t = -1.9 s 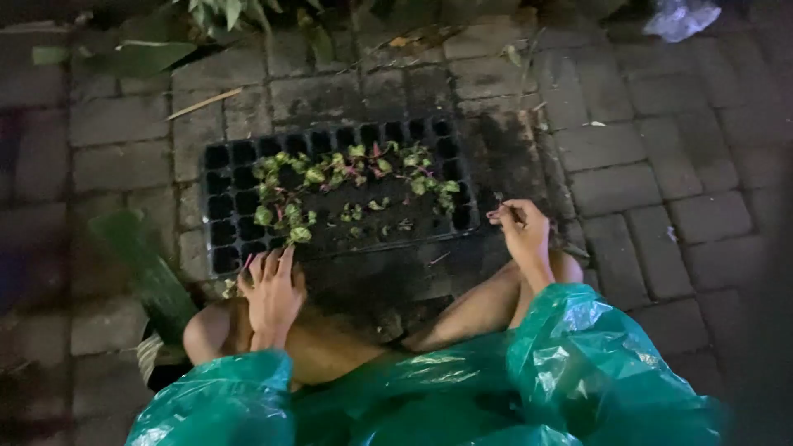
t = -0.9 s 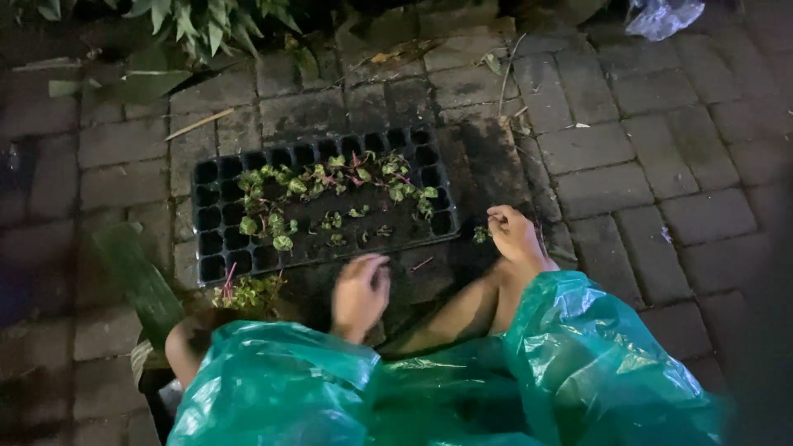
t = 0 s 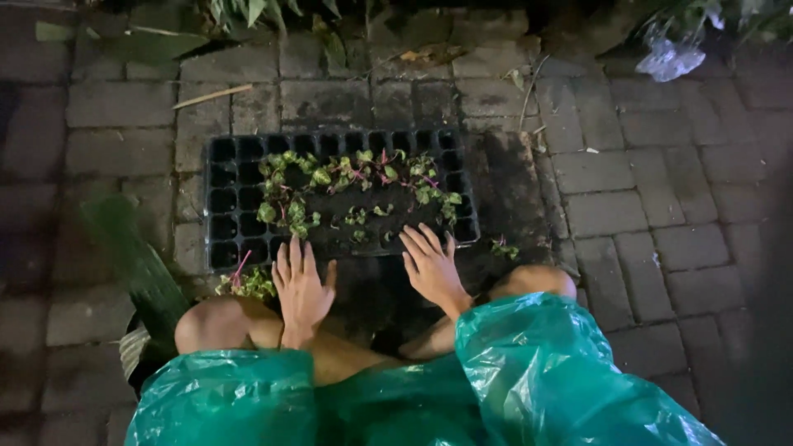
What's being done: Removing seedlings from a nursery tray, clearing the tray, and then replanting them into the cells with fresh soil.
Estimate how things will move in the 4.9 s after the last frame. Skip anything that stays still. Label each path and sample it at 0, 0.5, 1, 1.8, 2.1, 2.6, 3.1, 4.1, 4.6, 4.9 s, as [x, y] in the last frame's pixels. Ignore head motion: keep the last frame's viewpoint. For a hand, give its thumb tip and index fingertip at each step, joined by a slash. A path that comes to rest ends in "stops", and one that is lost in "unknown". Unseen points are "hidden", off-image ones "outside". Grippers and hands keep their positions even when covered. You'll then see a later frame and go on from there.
round-leafed seedling: [299, 229] [305, 234] [355, 252] hidden hidden hidden hidden hidden hidden hidden
tiny dark seedling: [388, 237] [388, 237] [439, 230] [500, 235] hidden hidden hidden hidden hidden hidden
left hand: [334, 263]/[308, 244] [330, 269]/[309, 248] [374, 285]/[358, 266] [399, 291]/[399, 278] [332, 286]/[328, 273] [360, 268]/[347, 243] [424, 268]/[415, 247] [390, 264]/[372, 237] [425, 262]/[418, 250] [515, 264]/[507, 251]
right hand: [405, 254]/[400, 235] [478, 230]/[477, 222] [431, 234]/[434, 223] [489, 238]/[494, 222] [412, 258]/[408, 237] [401, 252]/[400, 229] [511, 224]/[512, 216] [445, 225]/[447, 205] [512, 217]/[518, 218] [517, 221]/[518, 220]

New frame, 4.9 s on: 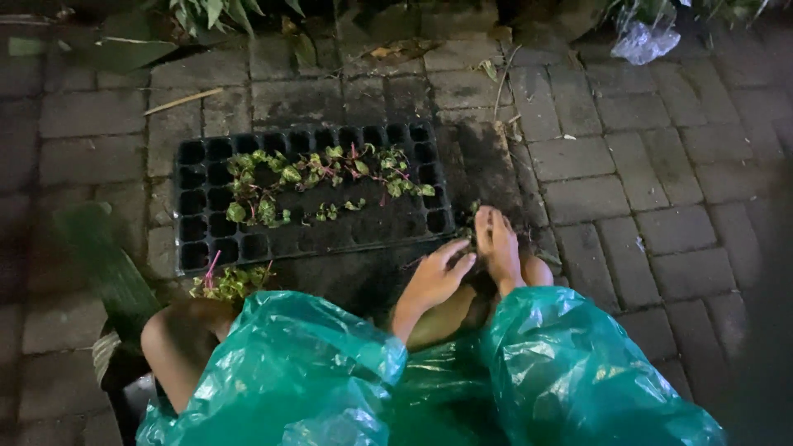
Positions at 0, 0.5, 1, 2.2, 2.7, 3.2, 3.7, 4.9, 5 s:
broad-leafed seedling: [237, 213] [237, 213] [237, 213] [321, 243] hidden hidden hidden hidden hidden
left hand: [474, 258]/[469, 244] [230, 265]/[230, 254] [259, 233]/[252, 214] [326, 266]/[320, 251] [371, 265]/[367, 242] [303, 250]/[281, 224] [297, 251]/[270, 231] [327, 250]/[311, 221] [327, 248]/[308, 220]
right hand: [478, 213]/[481, 212] [445, 232]/[450, 220] [413, 217]/[411, 210] [479, 237]/[479, 222] [458, 241]/[466, 219] [359, 239]/[358, 213] [370, 226]/[373, 206] [333, 245]/[328, 221] [332, 243]/[326, 219]

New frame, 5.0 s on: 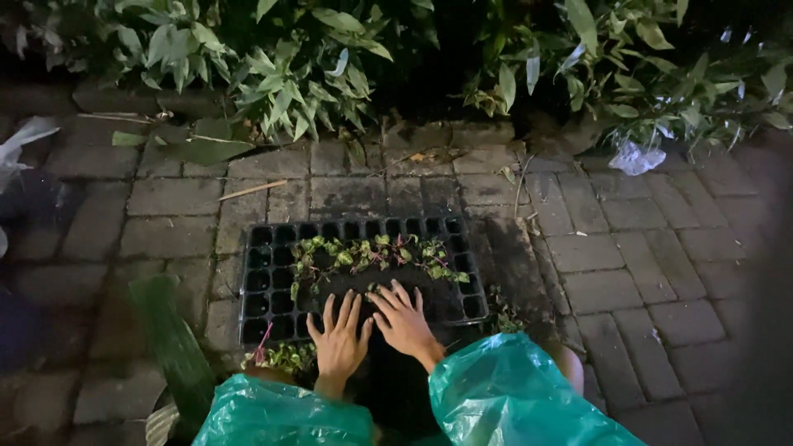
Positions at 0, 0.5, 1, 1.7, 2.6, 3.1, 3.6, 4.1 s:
green seedling with red stem: [460, 278] [460, 278] [460, 278] [460, 278] [491, 273] [496, 294] hidden hidden
left hand: [371, 321]/[356, 295] [365, 325]/[354, 308] [495, 357]/[493, 345] [316, 303]/[301, 287] [318, 306]/[300, 287] [400, 334]/[406, 323] [434, 327]/[437, 315] [325, 297]/[314, 281]
right hand: [375, 318]/[371, 295] [448, 301]/[448, 290] [499, 312]/[507, 301] [443, 294]/[442, 281] [493, 289]/[494, 280] [508, 307]/[508, 296] [494, 306]/[499, 290] [455, 295]/[461, 276]

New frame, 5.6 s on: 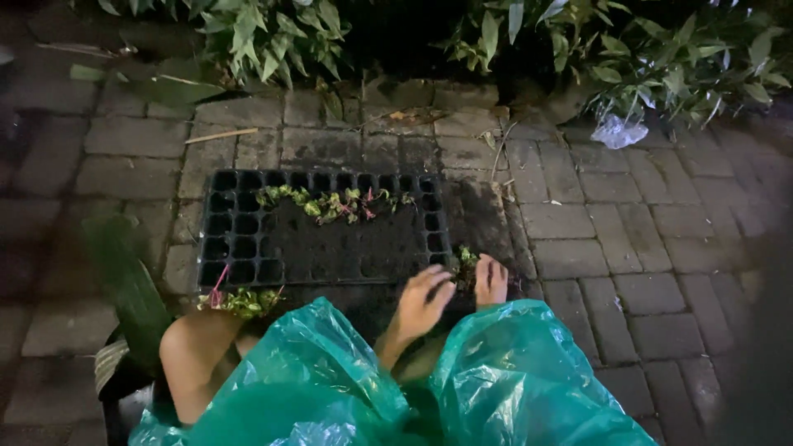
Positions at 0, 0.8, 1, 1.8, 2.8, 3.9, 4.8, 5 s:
left hand: [451, 285]/[450, 275] [347, 248]/[332, 225] [347, 247]/[329, 223] [386, 285]/[392, 277] [383, 247]/[370, 223] [419, 265]/[414, 258] [301, 209]/[284, 192] [299, 210]/[283, 194]
right hand: [477, 266]/[476, 260] [381, 248]/[381, 225] [366, 240]/[368, 216] [500, 278]/[501, 266] [416, 219]/[417, 201] [470, 272]/[479, 253] [392, 213]/[395, 198] [397, 206]/[399, 190]

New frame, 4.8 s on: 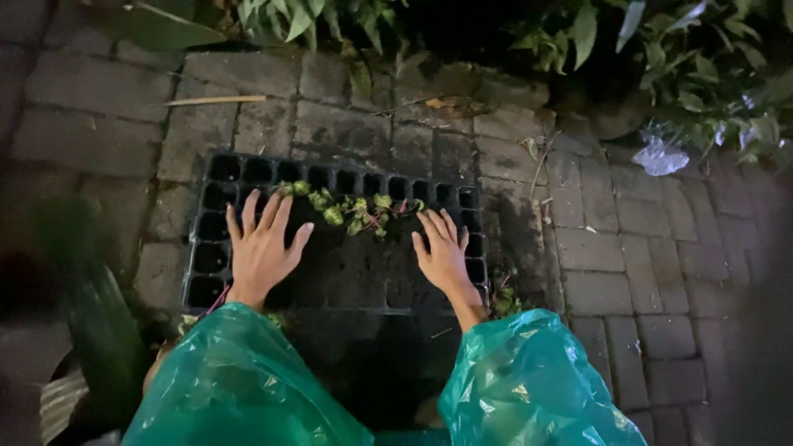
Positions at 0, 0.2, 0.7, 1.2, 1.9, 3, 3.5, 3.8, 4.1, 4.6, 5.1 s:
pale green leafy seedling: [285, 190] [285, 190] [334, 265] hidden hidden hidden hidden hidden hidden hidden hidden
small thin seedling: [418, 206] [418, 206] [519, 294] hidden hidden hidden hidden hidden hidden hidden hidden
yellow-green leafy seedling: [301, 188] [301, 188] [301, 188] [301, 188] [301, 188] [328, 265] [505, 318] hidden hidden hidden hidden
pink-stemmed seedling: hidden hidden [420, 217] [420, 217] [420, 217] [516, 278] [527, 301] hidden hidden hidden hidden
green leafy seedling: hidden hidden [352, 212] [352, 212] [352, 212] [352, 212] [352, 212] [352, 212] [352, 212] [355, 205] [336, 250]
left hand: [309, 224]/[289, 198] [306, 225]/[286, 200] [345, 290]/[349, 280] [505, 335]/[512, 315] [313, 245]/[313, 234] [326, 285]/[328, 271] [527, 347]/[513, 318] [397, 286]/[399, 276] [350, 247]/[346, 231] [363, 230]/[354, 204] [333, 259]/[334, 245]
right hand: [414, 234]/[418, 214] [425, 231]/[429, 211] [526, 304]/[525, 292] [476, 337]/[498, 293] [463, 294]/[482, 261] [535, 296]/[527, 277] [515, 314]/[530, 293] [497, 314]/[515, 292] [461, 289]/[480, 263] [379, 224]/[376, 204] [475, 250]/[473, 241]

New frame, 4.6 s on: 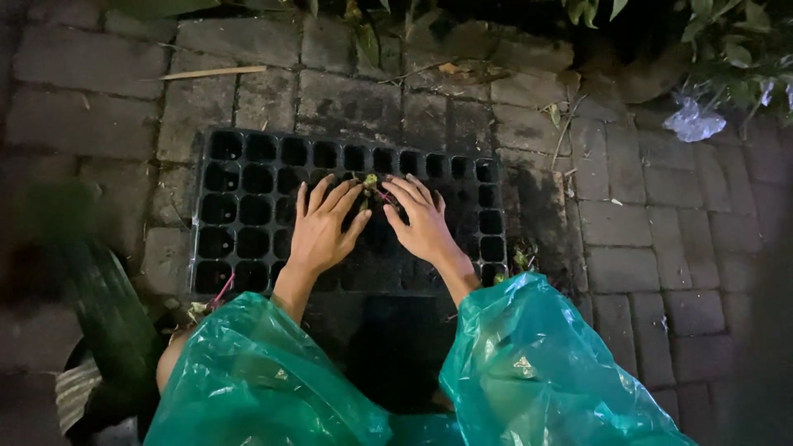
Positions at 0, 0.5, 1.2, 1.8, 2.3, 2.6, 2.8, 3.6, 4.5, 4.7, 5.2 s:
bunch of seedlings with a pink stem: [208, 306] [208, 306] [208, 306] [208, 306] [208, 306] [208, 306] [208, 306] [208, 306] [218, 290] [193, 286] [116, 273]
green leafy seedling: [359, 186] [341, 236] hidden hidden hidden hidden hidden hidden hidden hidden hidden
red-stemmed leafy seedling: [375, 195] [375, 195] [375, 195] [407, 213] [466, 301] hidden hidden hidden hidden hidden hidden
left hand: [369, 213]/[359, 185] [339, 248]/[339, 232] [490, 290]/[492, 271] [417, 230]/[417, 213] [479, 315]/[473, 299] [449, 325]/[433, 319] [472, 324]/[453, 320] [340, 327]/[341, 318] [297, 320]/[292, 307] [253, 317]/[246, 313] [126, 307]/[106, 296]
right hand: [387, 206]/[383, 184] [491, 233]/[489, 223] [549, 291]/[545, 303] [493, 320]/[534, 266] [507, 318]/[541, 266] [510, 323]/[539, 266] [512, 312]/[538, 265] [497, 317]/[518, 287] [480, 296]/[512, 269] [484, 294]/[512, 272] [491, 294]/[518, 268]

